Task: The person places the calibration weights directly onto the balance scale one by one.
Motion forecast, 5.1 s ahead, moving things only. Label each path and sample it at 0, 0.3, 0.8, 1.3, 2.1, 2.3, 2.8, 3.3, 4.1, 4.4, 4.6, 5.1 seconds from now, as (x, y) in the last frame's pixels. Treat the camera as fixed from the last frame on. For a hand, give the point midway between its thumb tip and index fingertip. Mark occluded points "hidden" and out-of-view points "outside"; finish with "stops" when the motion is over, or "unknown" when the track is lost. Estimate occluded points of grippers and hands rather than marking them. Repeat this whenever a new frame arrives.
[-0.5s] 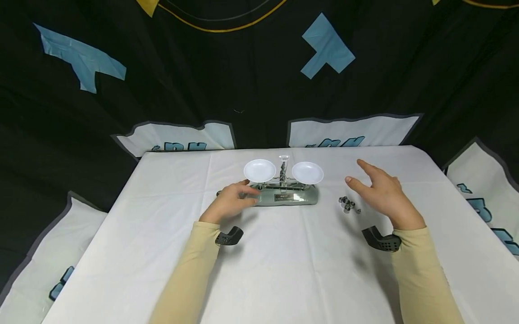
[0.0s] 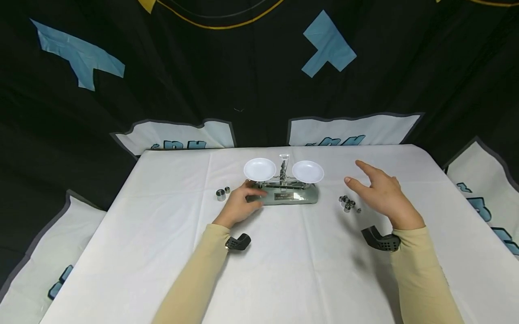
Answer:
large steel calibration weight: (349, 202) (349, 202) (349, 202) (349, 202) (349, 202) (349, 202) (347, 202) (347, 201) (345, 192) (342, 182) (339, 174) (320, 165)
right hand: (345, 169) (343, 170) (344, 171) (345, 174) (340, 199) (339, 200) (337, 200) (339, 200) (340, 190) (337, 180) (333, 172) (316, 161)

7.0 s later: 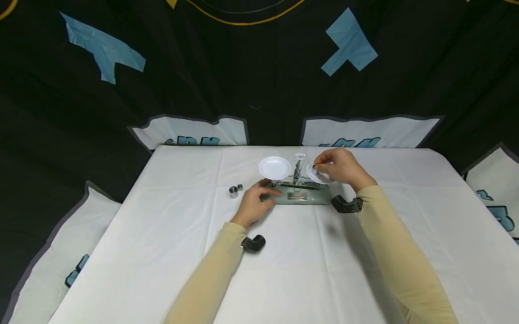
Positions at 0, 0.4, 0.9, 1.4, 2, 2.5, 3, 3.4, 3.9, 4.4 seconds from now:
right hand: (309, 167) (310, 166) (315, 161) (346, 165) (374, 190) (373, 205) (368, 211) stops

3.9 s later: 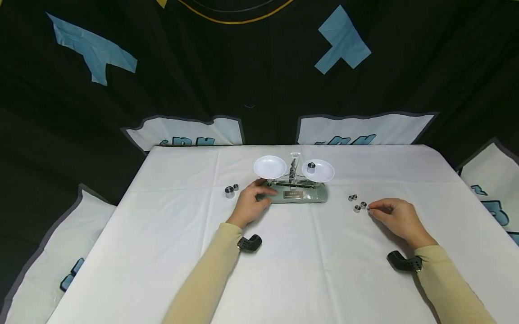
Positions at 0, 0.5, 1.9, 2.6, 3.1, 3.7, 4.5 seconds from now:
tiny steel calibration weight: (370, 211) (370, 210) (369, 205) (355, 176) (333, 165) (319, 164) (315, 165)
right hand: (362, 209) (362, 210) (364, 204) (350, 175) (328, 163) (313, 162) (310, 163)

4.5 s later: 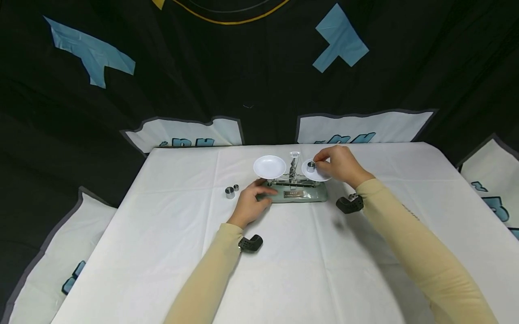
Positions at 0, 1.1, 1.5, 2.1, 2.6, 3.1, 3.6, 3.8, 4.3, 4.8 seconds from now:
right hand: (310, 162) (326, 155) (352, 154) (363, 166) (360, 174) (355, 183) (349, 190) (348, 192) stops

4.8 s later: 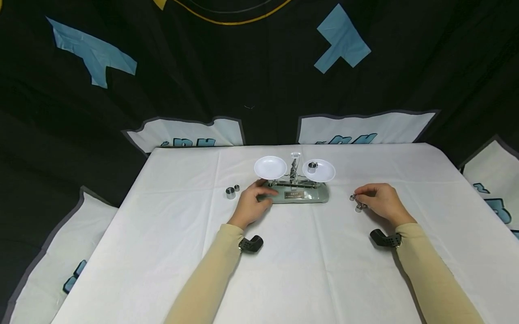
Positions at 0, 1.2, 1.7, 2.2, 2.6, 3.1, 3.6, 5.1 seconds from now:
small steel calibration weight: (355, 197) (355, 196) (357, 192) (358, 181) (351, 169) (335, 165) (323, 168) (321, 167)
right hand: (348, 195) (348, 194) (351, 190) (353, 180) (344, 168) (329, 164) (319, 166) (317, 164)

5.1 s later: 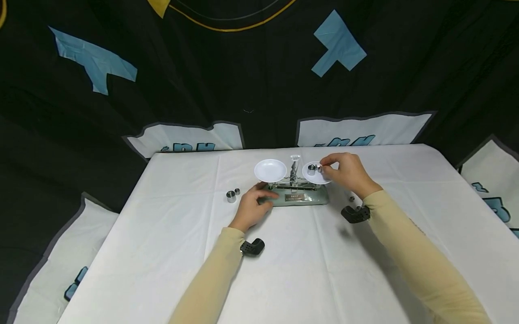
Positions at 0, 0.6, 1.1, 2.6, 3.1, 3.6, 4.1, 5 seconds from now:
medium steel calibration weight: (365, 206) (365, 206) (365, 206) (365, 205) (364, 206) (364, 206) (364, 206) (361, 189)
right hand: (317, 166) (346, 171) (363, 186) (358, 203) (358, 203) (357, 203) (358, 203) (356, 187)

